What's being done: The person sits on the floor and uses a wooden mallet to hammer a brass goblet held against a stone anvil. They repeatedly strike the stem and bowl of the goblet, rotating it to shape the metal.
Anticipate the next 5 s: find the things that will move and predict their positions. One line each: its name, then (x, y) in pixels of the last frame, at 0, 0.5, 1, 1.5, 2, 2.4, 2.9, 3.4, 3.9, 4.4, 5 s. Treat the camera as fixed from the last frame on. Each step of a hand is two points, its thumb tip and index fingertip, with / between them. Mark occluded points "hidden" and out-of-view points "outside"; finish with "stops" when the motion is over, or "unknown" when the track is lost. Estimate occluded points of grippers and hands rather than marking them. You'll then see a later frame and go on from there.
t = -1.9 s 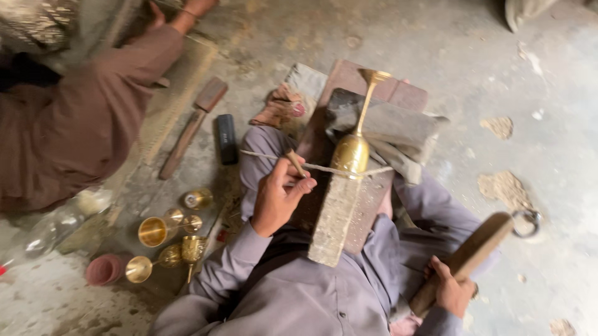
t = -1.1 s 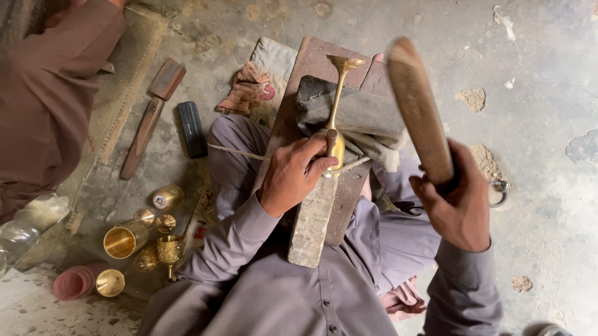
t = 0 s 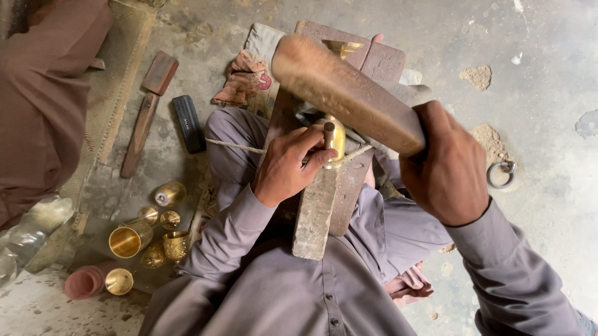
wooden mallet bar: (383, 117) (400, 138) (389, 128) (402, 148) (412, 105) (385, 119) (383, 113) (386, 120) (397, 121) (388, 124) (418, 149)
left hand: (336, 154)/(329, 133) (339, 159)/(328, 144) (338, 159)/(328, 143) (339, 159)/(331, 146) (338, 159)/(331, 137) (338, 160)/(328, 141) (337, 159)/(331, 142) (335, 149)/(325, 141) (338, 157)/(332, 133) (338, 156)/(331, 140) (334, 155)/(327, 147)
right hand: (415, 143)/(420, 122) (428, 144)/(434, 141) (417, 157)/(426, 138) (436, 157)/(438, 148) (394, 145)/(422, 129) (420, 135)/(418, 108) (405, 135)/(416, 118) (406, 144)/(422, 124) (414, 114)/(420, 114) (418, 125)/(417, 118) (425, 148)/(440, 149)

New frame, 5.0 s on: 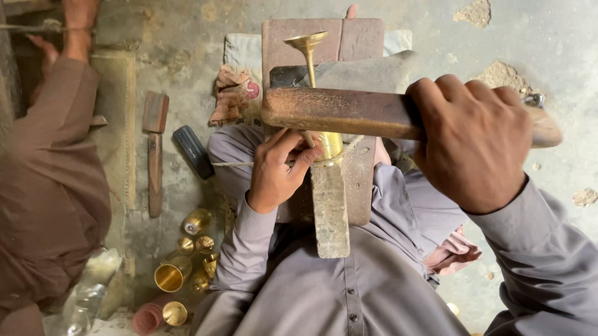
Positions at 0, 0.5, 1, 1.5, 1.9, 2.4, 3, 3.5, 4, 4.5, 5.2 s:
wooden mallet bar: (409, 116) (398, 87) (348, 109) (362, 109) (402, 108) (424, 111) (395, 112) (399, 146) (440, 83) (437, 88) (413, 102)
small engraving chisel: (309, 139) (309, 130) (305, 141) (324, 134) (339, 128) (325, 123) (319, 133) (328, 128) (338, 123) stops
left hand: (323, 147)/(315, 142) (326, 139)/(312, 137) (321, 143)/(310, 143) (323, 144)/(308, 143) (340, 145)/(337, 123) (334, 141)/(326, 114) (331, 143)/(317, 136) (309, 146)/(299, 140) (343, 143)/(337, 115) (345, 144)/(337, 121) (344, 147)/(334, 126)
right hand: (417, 112)/(433, 109) (430, 109)/(439, 71) (394, 109)/(388, 85) (406, 125)/(410, 87) (414, 135)/(427, 109) (433, 137)/(447, 109) (428, 121)/(430, 98) (406, 131)/(408, 121) (410, 114)/(434, 100) (411, 120)/(440, 106) (410, 131)/(433, 109)

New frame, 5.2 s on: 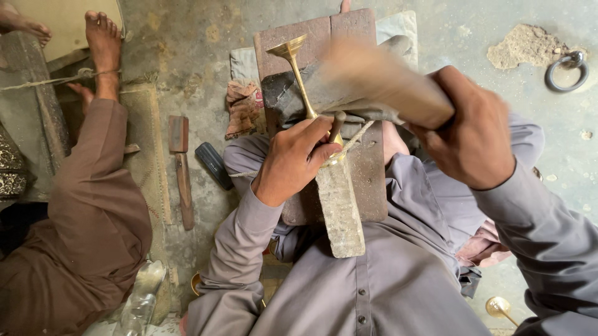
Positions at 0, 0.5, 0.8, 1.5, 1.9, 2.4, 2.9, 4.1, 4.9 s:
wooden mallet bar: (406, 91) (414, 89) (404, 94) (397, 111) (378, 118) (379, 95) (391, 97) (403, 109) (425, 125)
small engraving chisel: (335, 128) (338, 127) (303, 133) (311, 146) (313, 136) (315, 123) (317, 126) hidden hidden
left hand: (342, 147)/(330, 128) (341, 147)/(334, 124) (325, 141)/(312, 134) (327, 147)/(315, 146) (311, 136)/(296, 134) (331, 136)/(319, 129) (331, 138)/(319, 128) (313, 158)/(309, 156) (316, 156)/(310, 146)
right hand: (408, 122)/(429, 96) (406, 123)/(435, 102) (422, 121)/(441, 92) (390, 98)/(396, 91) (415, 126)/(415, 94) (408, 110)/(411, 67) (409, 101)/(405, 66) (396, 99)/(386, 74) (368, 111)/(358, 102)

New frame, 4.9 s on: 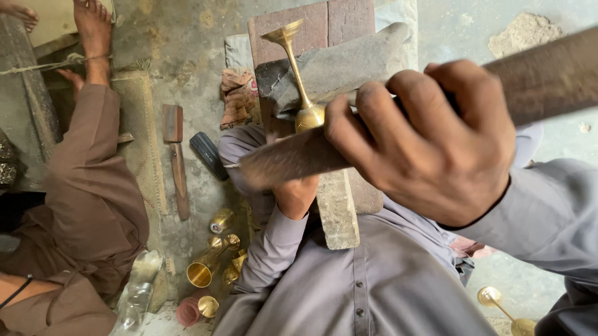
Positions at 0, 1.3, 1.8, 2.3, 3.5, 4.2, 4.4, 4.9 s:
wooden mallet bar: (425, 114) (396, 124) (456, 104) (366, 149) (488, 156) (491, 154) (494, 155) (467, 76)
small engraving chisel: hidden hidden hidden hidden (258, 174) (266, 164) (276, 143) (301, 138)
left hand: (314, 147)/(308, 137) (317, 155)/(313, 139) (322, 150)/(317, 143) (333, 154)/(323, 143) (277, 178)/(260, 170) (282, 163)/(266, 153) (290, 140)/(275, 134) (318, 136)/(306, 130)
right hand: (365, 100)/(354, 90) (364, 117)/(353, 99) (384, 94)/(380, 85) (375, 114)/(365, 90) (467, 163)/(476, 170) (468, 161)/(472, 163) (469, 163)/(475, 165) (477, 107)/(495, 63)

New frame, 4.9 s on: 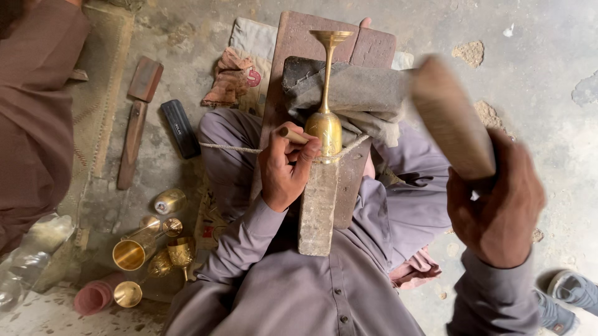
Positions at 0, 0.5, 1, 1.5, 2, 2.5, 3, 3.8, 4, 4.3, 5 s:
wooden mallet bar: (462, 135) (375, 125) (381, 154) (392, 141) (405, 132) (412, 137) (415, 125) (388, 155) (398, 150) (396, 139) (384, 151)
small engraving chisel: (297, 137) (304, 148) (309, 156) (293, 137) hidden hidden hidden (310, 158) (303, 152) hidden hidden
left hand: (317, 141)/(304, 132) (311, 158)/(309, 149) (327, 192)/(333, 169) (319, 157)/(311, 142) (323, 158)/(315, 145) (326, 160)/(321, 149) (323, 162)/(319, 147) (332, 163)/(328, 155) (323, 155)/(314, 147) (316, 154)/(311, 145) (312, 162)/(306, 148)
right hand: (461, 162)/(488, 133) (376, 107)/(366, 73) (365, 132)/(369, 99) (378, 117)/(371, 80) (363, 116)/(365, 92) (373, 124)/(375, 96) (394, 106)/(392, 86) (369, 131)/(372, 108) (366, 132)/(375, 98) (395, 118)/(391, 89) (395, 123)/(392, 106)

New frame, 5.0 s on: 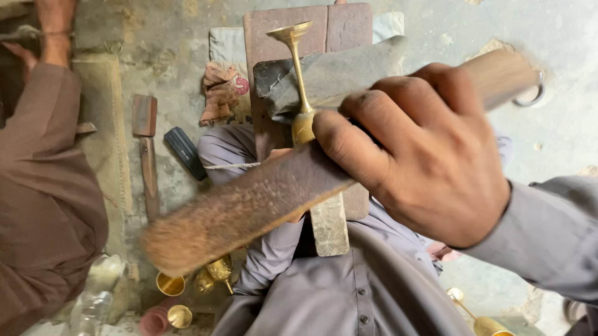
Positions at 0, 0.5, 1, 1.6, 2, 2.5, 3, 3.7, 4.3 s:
wooden mallet bar: (344, 159) (456, 119) (437, 118) (456, 107) (451, 117) (439, 113) (454, 126) (408, 69) (424, 80)
small engraving chisel: hidden hidden hidden (324, 128) (314, 127) (313, 142) (273, 113) (318, 101) (324, 104)
left hand: (306, 162)/(297, 150) (302, 156)/(293, 141) (301, 132)/(286, 111) (338, 138)/(328, 116) (328, 141)/(320, 116) (325, 149)/(321, 135) (297, 130)/(277, 110) (334, 113)/(318, 91) (336, 123)/(322, 93)
right hand: (349, 125)/(338, 110) (375, 121)/(370, 102) (456, 126)/(455, 89) (452, 109)/(457, 84) (473, 130)/(473, 97) (453, 116)/(451, 84) (441, 145)/(467, 130) (447, 97)/(448, 54) (449, 106)/(449, 70)

